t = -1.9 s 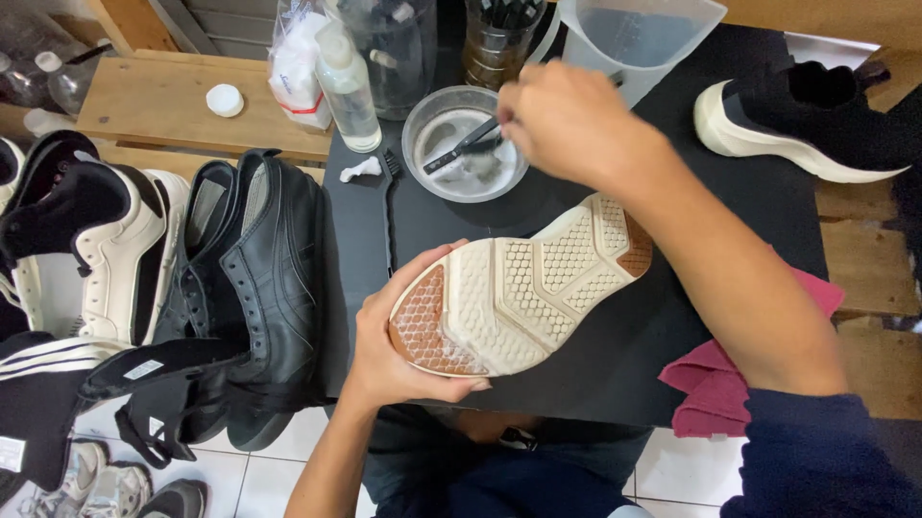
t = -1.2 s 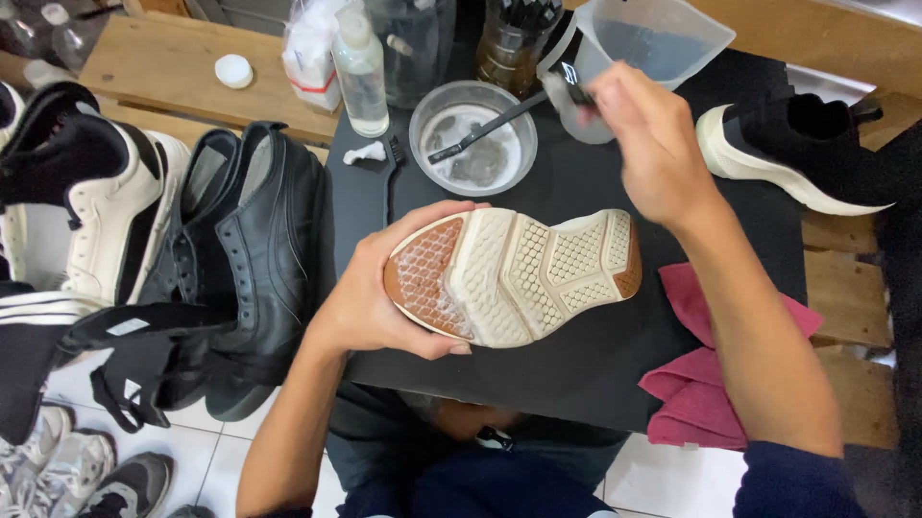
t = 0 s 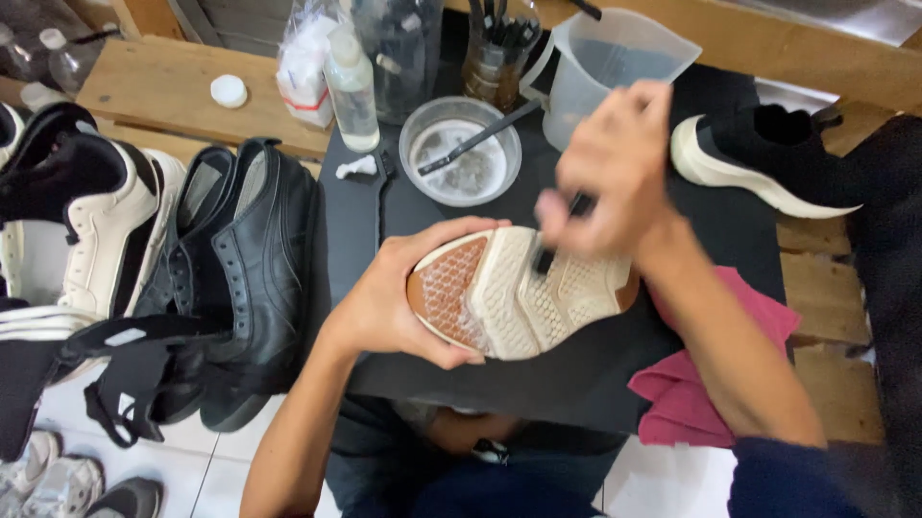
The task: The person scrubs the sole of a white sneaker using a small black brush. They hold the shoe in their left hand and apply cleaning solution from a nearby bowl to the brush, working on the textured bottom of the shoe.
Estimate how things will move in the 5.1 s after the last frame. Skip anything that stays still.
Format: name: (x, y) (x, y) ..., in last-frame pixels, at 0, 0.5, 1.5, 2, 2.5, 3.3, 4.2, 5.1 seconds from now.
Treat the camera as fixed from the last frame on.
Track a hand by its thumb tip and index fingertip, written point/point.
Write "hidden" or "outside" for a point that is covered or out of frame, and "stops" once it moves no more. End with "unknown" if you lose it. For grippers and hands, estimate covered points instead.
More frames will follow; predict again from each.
small black scrubbing brush: (579, 206) (574, 203) (593, 197) (596, 189) (575, 210) (566, 281) (579, 265) (631, 311)
left hand: (483, 359)/(495, 227) (480, 352)/(494, 222) (492, 361)/(501, 223) (498, 363)/(505, 226) (489, 360)/(496, 221) (501, 371)/(508, 234) (508, 373)/(490, 237) (525, 379)/(460, 263)
right hand: (552, 192)/(583, 197) (548, 186)/(583, 195) (565, 179)/(601, 188) (570, 170)/(602, 183) (557, 188)/(590, 205) (540, 255)/(580, 268) (562, 229)/(587, 257) (618, 280)/(641, 321)

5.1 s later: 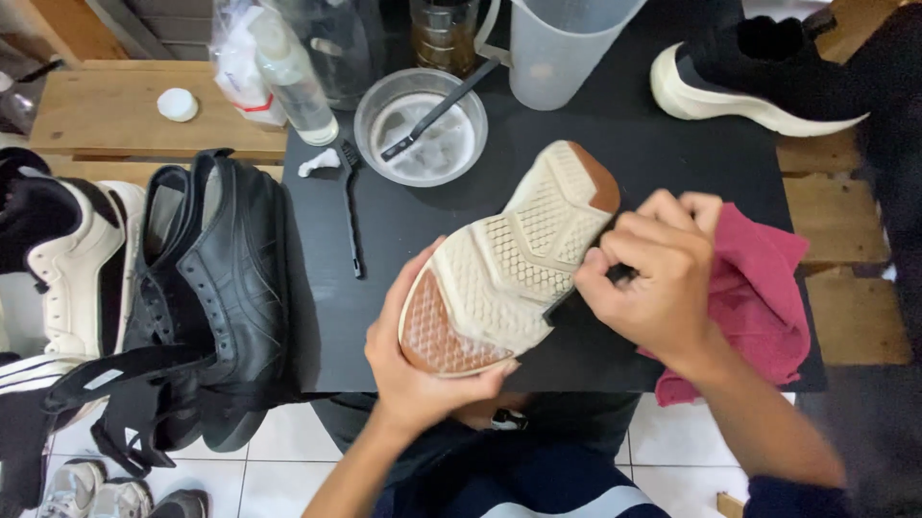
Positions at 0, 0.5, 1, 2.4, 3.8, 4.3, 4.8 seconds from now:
sneaker with cream and brown sole: (507, 266) (547, 274) (547, 272) (542, 272) (537, 280) (558, 285) (540, 286)
small black scrubbing brush: (617, 273) (652, 307) (626, 314) (636, 313) (640, 321) (627, 330) (656, 344)
left hand: (512, 361)/(427, 252) (573, 371)/(477, 308) (568, 372)/(478, 311) (557, 368)/(465, 290) (553, 378)/(456, 296) (577, 398)/(499, 313) (553, 395)/(458, 300)
right hand: (598, 242)/(628, 282) (648, 284)/(654, 321) (610, 295)/(612, 327) (626, 291)/(637, 329) (632, 298)/(650, 339) (618, 307)/(629, 345) (645, 317)/(651, 357)

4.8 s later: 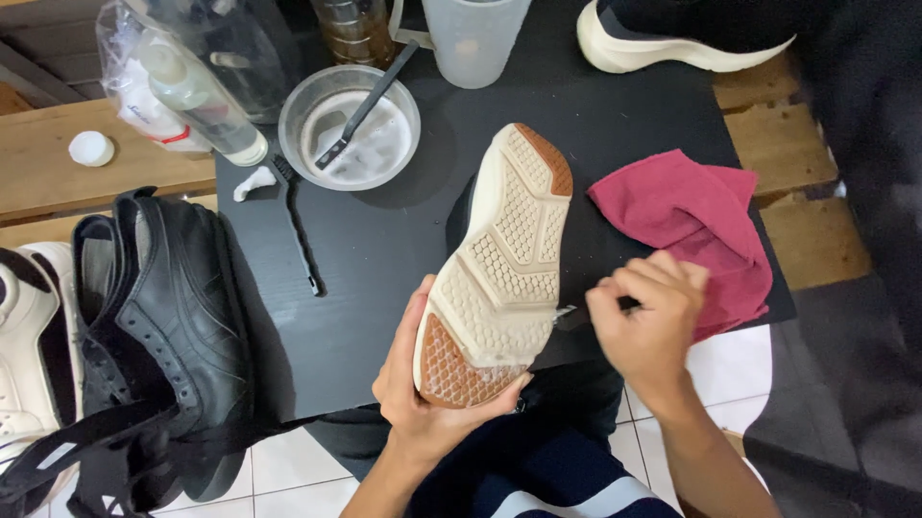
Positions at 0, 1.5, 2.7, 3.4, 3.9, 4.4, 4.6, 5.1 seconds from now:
sneaker with cream and brown sole: (496, 269) (470, 299) (461, 298) (468, 307) (470, 303) (473, 307) (457, 312) (461, 310)
small black scrubbing brush: (622, 304) (533, 280) (522, 303) (497, 229) (475, 230) (483, 248) (481, 280) (490, 304)
left hand: (529, 375)/(414, 300) (489, 412)/(406, 289) (440, 391)/(394, 252) (456, 402)/(408, 263) (464, 398)/(408, 257) (473, 401)/(409, 264) (483, 405)/(413, 266) (496, 398)/(416, 273)
right hand: (609, 279)/(620, 317) (518, 243)/(553, 265) (509, 265)/(535, 285) (471, 198)/(507, 216) (455, 197)/(490, 214) (468, 215)/(498, 231) (465, 253)/(495, 272) (480, 273)/(507, 291)

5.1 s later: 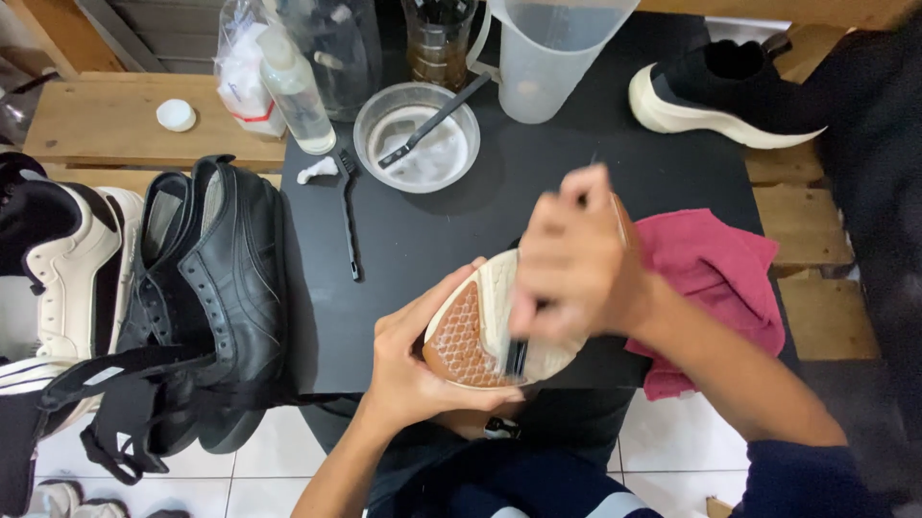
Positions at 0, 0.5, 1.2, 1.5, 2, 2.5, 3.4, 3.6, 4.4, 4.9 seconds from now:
sneaker with cream and brown sole: (504, 309) (516, 300) (523, 287) (529, 273) (536, 272) (535, 271) (530, 273) (526, 274) (529, 297) (515, 311)
small black scrubbing brush: (537, 305) (554, 305) (561, 282) (589, 256) (603, 256) (613, 257) (608, 311) (607, 309) (569, 276) (554, 223)
left hand: (523, 398)/(471, 268) (542, 393)/(460, 280) (557, 373)/(470, 280) (553, 365)/(460, 273) (556, 364)/(462, 273) (556, 365)/(457, 277) (548, 367)/(452, 283) (544, 366)/(444, 285) (554, 394)/(460, 304) (521, 401)/(439, 308)
right hand: (532, 277)/(555, 296) (552, 272)/(571, 296) (555, 253)/(574, 274) (575, 229)/(593, 253) (584, 231)/(612, 254) (593, 233)/(620, 256) (599, 286)/(620, 306) (599, 282)/(619, 305) (566, 247)/(588, 276) (541, 195)/(556, 227)

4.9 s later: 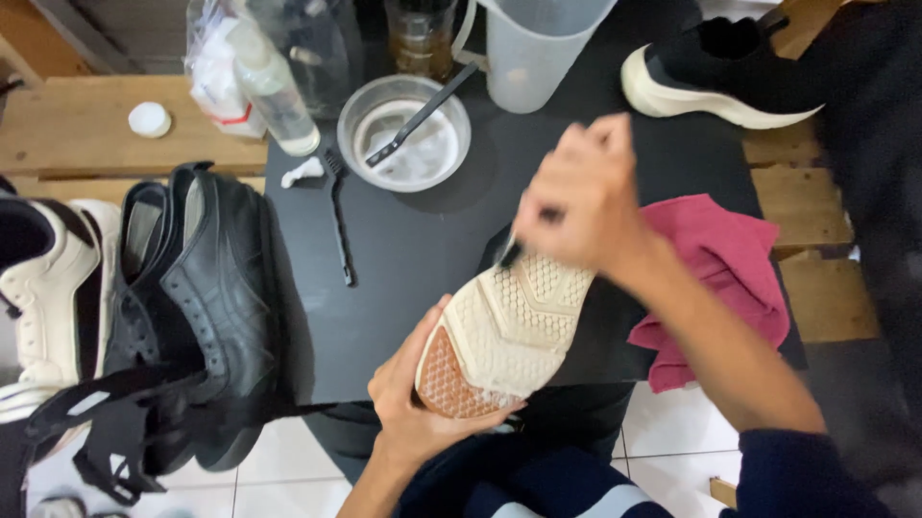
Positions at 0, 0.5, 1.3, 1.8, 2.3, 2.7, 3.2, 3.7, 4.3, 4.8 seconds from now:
sneaker with cream and brown sole: (511, 309) (463, 306) (487, 306) (499, 305) (506, 306) (514, 310) (545, 306) (565, 302) (561, 299) (554, 301)
small black scrubbing brush: (547, 216) (439, 150) (520, 234) (560, 231) (560, 229) (551, 282) (585, 273) (611, 270) (612, 270) (603, 257)
left hand: (522, 400)/(432, 311) (455, 412)/(377, 305) (503, 409)/(411, 307) (514, 403)/(425, 306) (519, 405)/(436, 305) (532, 416)/(450, 315) (570, 410)/(490, 348) (573, 398)/(524, 363) (577, 394)/(521, 360) (579, 406)/(506, 356)
right hand: (532, 187)/(549, 220) (440, 140)/(447, 135) (530, 194)/(554, 226) (543, 206)/(575, 230) (544, 205)/(568, 227) (548, 257)/(566, 277) (577, 251)/(592, 277) (600, 246)/(605, 276) (604, 243)/(609, 272) (592, 232)/(605, 256)

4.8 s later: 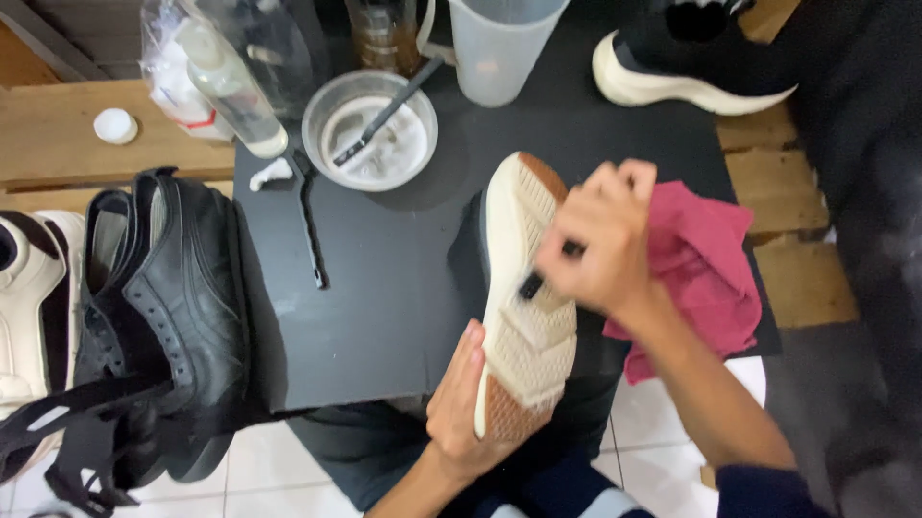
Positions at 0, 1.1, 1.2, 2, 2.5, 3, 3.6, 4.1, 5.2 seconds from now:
sneaker with cream and brown sole: (524, 296) (503, 297) (510, 298) (503, 298) (494, 293) (474, 305) (455, 333) (451, 323) (472, 326)
small black scrubbing brush: (569, 250) (530, 287) (547, 238) (532, 273) (527, 261) (516, 257) (503, 283) (498, 279) (527, 245)
left hand: (553, 401)/(476, 354) (541, 389)/(447, 342) (540, 390)/(449, 341) (537, 395)/(449, 339) (519, 395)/(431, 323) (492, 412)/(404, 316) (449, 426)/(400, 292) (440, 411)/(411, 274) (456, 416)/(442, 274)
right hand: (557, 226)/(571, 250) (517, 266)/(535, 284) (532, 221)/(553, 245) (517, 253)/(536, 280) (523, 248)/(534, 275) (503, 240)/(524, 257) (496, 253)/(517, 276) (486, 247)/(509, 267) (515, 213)/(543, 231)

